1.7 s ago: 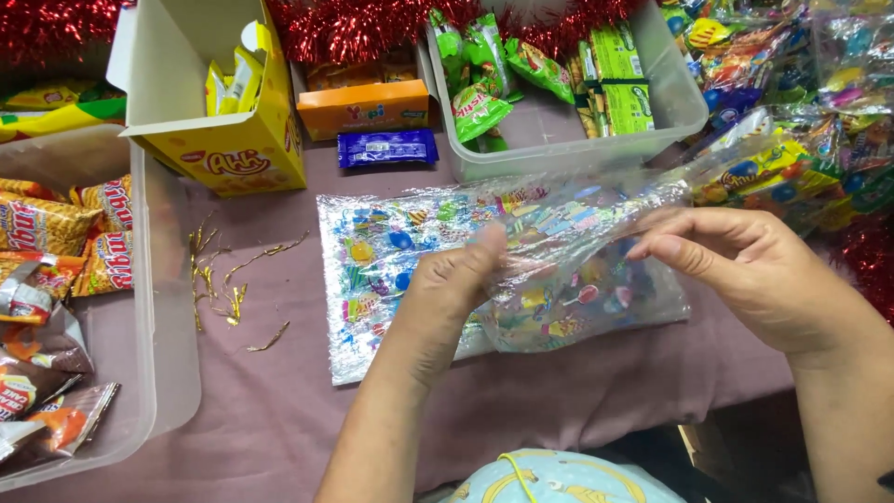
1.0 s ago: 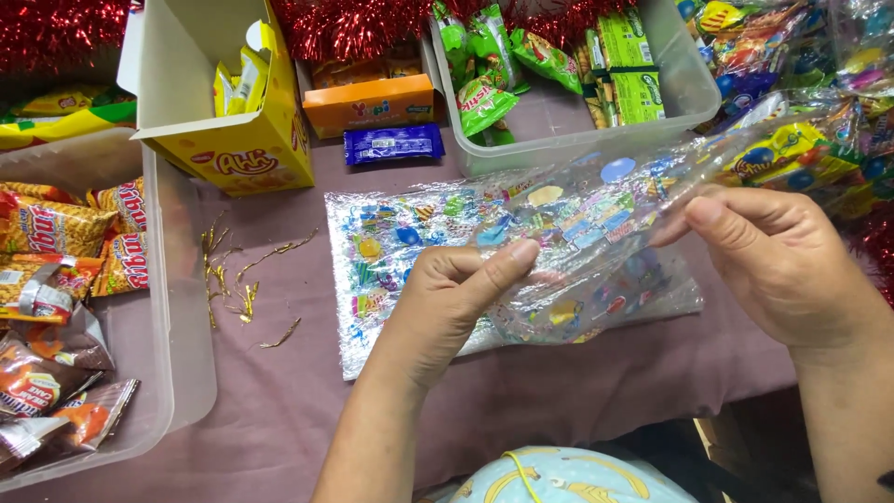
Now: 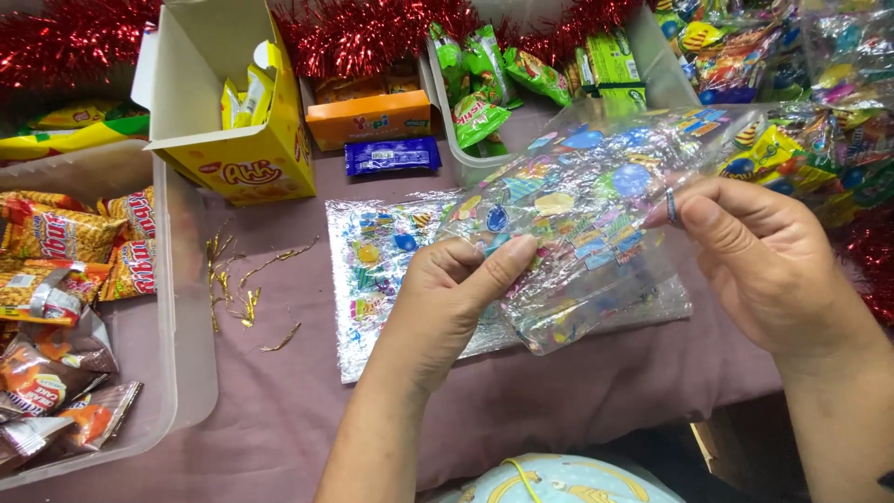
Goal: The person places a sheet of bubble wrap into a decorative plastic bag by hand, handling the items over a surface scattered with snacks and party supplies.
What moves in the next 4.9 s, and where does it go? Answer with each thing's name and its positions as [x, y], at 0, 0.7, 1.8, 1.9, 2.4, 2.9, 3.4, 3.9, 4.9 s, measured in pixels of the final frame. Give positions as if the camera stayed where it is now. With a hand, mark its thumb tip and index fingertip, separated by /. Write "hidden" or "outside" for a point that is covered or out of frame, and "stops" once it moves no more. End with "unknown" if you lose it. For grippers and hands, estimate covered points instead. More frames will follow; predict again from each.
clear plastic gift bag with colorful party print: [587, 212] [542, 199] [485, 199] [481, 202] [478, 198] [462, 202] [462, 101] [484, 92] [514, 183]
left hand: [532, 247]/[491, 299] [382, 211]/[383, 297] [366, 220]/[393, 251] [365, 217]/[391, 247] [357, 218]/[389, 242] [347, 219]/[338, 271] [350, 201]/[339, 141] [344, 189]/[355, 165] [345, 136]/[363, 198]
right hand: [693, 207]/[664, 211] [644, 209]/[609, 230] [596, 212]/[578, 249] [592, 214]/[572, 250] [586, 213]/[567, 250] [567, 198]/[556, 251] [577, 155]/[556, 168] [581, 170]/[574, 165] [612, 181]/[623, 177]

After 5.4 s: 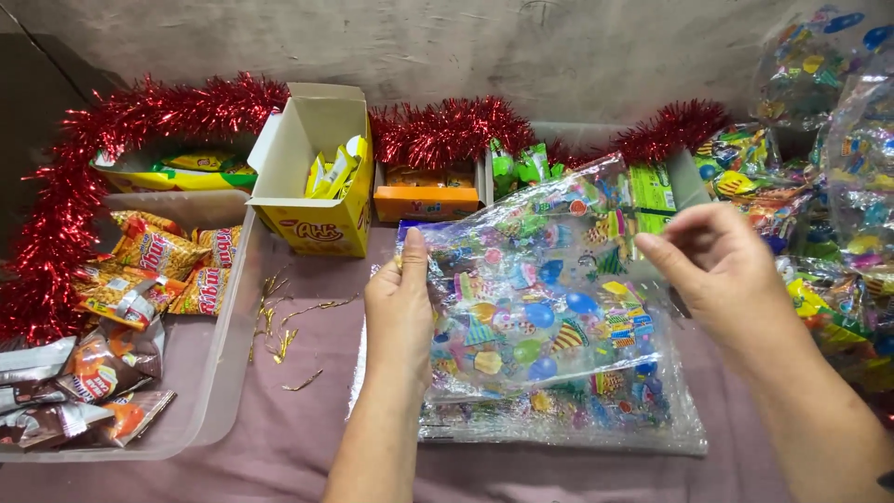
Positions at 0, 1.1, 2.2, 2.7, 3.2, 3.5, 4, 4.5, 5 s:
clear plastic gift bag with colorful party print: [528, 286] [547, 267] [573, 253] [543, 267] [541, 275] [528, 256] [523, 301] [527, 325] [519, 308]
left hand: [412, 229]/[405, 292] [466, 244]/[430, 290] [462, 251]/[507, 244] [508, 359]/[481, 271] [446, 264]/[462, 265] [463, 276]/[457, 272] [431, 249]/[445, 256] [455, 242]/[485, 252] [468, 262]/[469, 286]
right hand: [642, 241]/[666, 230] [622, 270]/[629, 271] [843, 212]/[702, 234] [646, 267]/[646, 243] [673, 234]/[642, 235] [637, 251]/[609, 242] [642, 243]/[633, 219] [586, 270]/[586, 279] [609, 255]/[616, 260]

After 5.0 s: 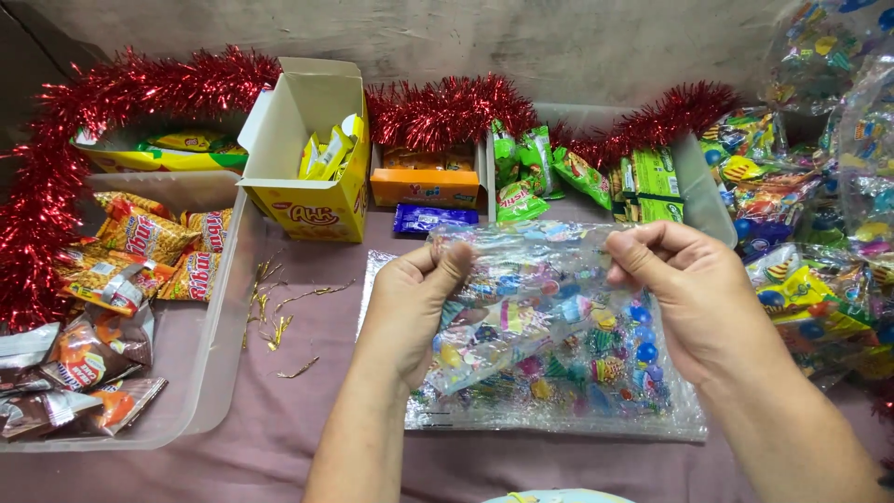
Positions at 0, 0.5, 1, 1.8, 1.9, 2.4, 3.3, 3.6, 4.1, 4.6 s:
clear plastic gift bag with colorful party print: [520, 293] [524, 268] [525, 304] [533, 266] [526, 274] [520, 257] [522, 271] [527, 256] [528, 251] [526, 236]
left hand: [467, 245]/[468, 271] [435, 235]/[434, 245] [447, 240]/[455, 267] [416, 217]/[445, 242] [433, 237]/[438, 251] [424, 209]/[413, 235] [408, 199]/[408, 215] [407, 191]/[419, 246] [421, 218]/[422, 224] [410, 202]/[357, 169]
right hand: [612, 238]/[620, 243] [605, 239]/[614, 239] [618, 235]/[626, 228] [621, 244]/[626, 243] [627, 239]/[628, 244] [619, 237]/[633, 235] [632, 228]/[646, 230] [636, 225]/[655, 202] [652, 223]/[660, 218] [651, 219]/[672, 207]

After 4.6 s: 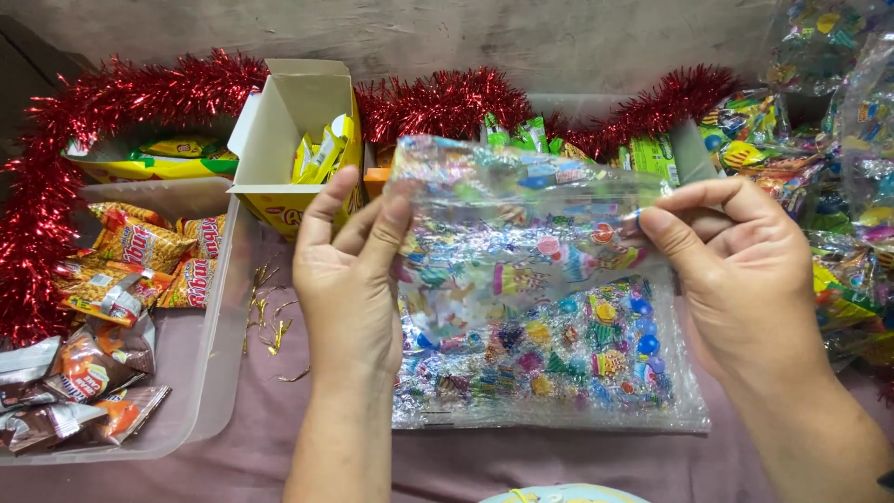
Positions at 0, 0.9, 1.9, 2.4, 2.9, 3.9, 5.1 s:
clear plastic gift bag with colorful party print: [520, 235] [528, 265] [522, 259] [525, 270] [530, 278] [514, 259] [545, 267]
left hand: [401, 205]/[348, 171] [425, 232]/[421, 227] [418, 214]/[428, 218] [427, 217]/[428, 213] [376, 198]/[450, 253] [436, 230]/[447, 246] [446, 249]/[442, 235]
right hand: [646, 214]/[668, 201] [642, 226]/[637, 179] [626, 255]/[643, 249] [622, 268]/[619, 268] [633, 260]/[620, 262] [615, 306]/[585, 311] [662, 247]/[634, 247]

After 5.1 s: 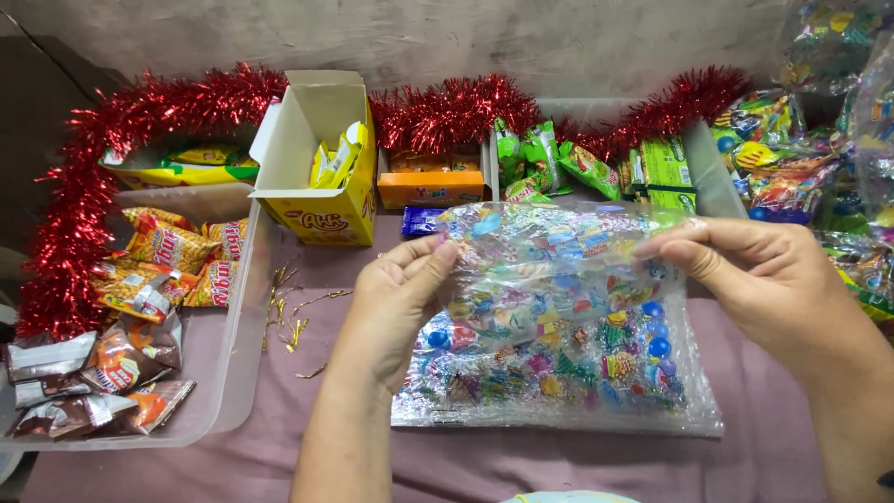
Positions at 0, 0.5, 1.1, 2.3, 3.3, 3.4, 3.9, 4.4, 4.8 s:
clear plastic gift bag with colorful party print: [552, 268] [562, 259] [589, 265] [619, 259] [568, 276] [574, 264] [588, 267] [562, 267] [561, 277]
left hand: [454, 251]/[451, 238] [469, 250]/[469, 257] [491, 270]/[488, 222] [487, 247]/[450, 238] [457, 235]/[463, 237] [460, 239]/[473, 236] [473, 262]/[481, 235] [506, 273]/[456, 204] [492, 263]/[435, 221]
right hand: [668, 247]/[641, 248] [687, 208]/[666, 221] [703, 195]/[688, 203] [729, 188]/[717, 187] [673, 253]/[666, 254] [678, 241]/[668, 237] [682, 223]/[678, 229] [682, 214]/[650, 228] [666, 236]/[657, 254]

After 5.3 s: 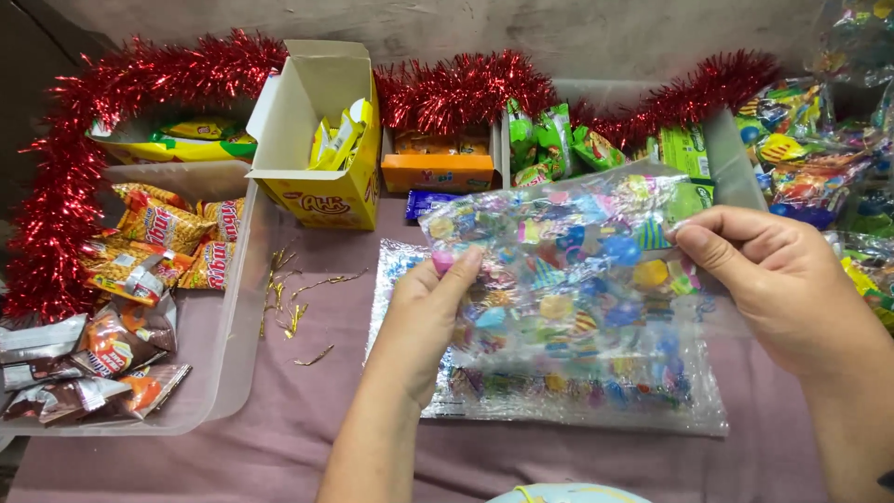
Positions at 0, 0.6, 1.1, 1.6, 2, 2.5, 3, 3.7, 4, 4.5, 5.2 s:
clear plastic gift bag with colorful party print: [566, 265] [549, 262] [539, 272] [559, 252] [559, 258] [493, 200] [532, 189] [570, 185] [565, 174] [575, 157] [632, 129]
left hand: [477, 250]/[470, 277] [451, 237]/[467, 250] [439, 239]/[444, 251] [443, 240]/[459, 286] [501, 300]/[479, 290] [407, 230]/[497, 199] [473, 242]/[526, 229] [513, 242]/[542, 233] [465, 230]/[502, 209] [464, 234]/[517, 216] [492, 214]/[542, 197]
right hand: [680, 234]/[665, 251] [668, 263]/[646, 238] [637, 270]/[617, 270] [652, 258]/[647, 254] [670, 248]/[656, 235] [690, 223]/[719, 153] [570, 321]/[548, 226] [656, 287]/[670, 176] [667, 277]/[671, 172] [649, 291]/[640, 186] [569, 341]/[618, 200]

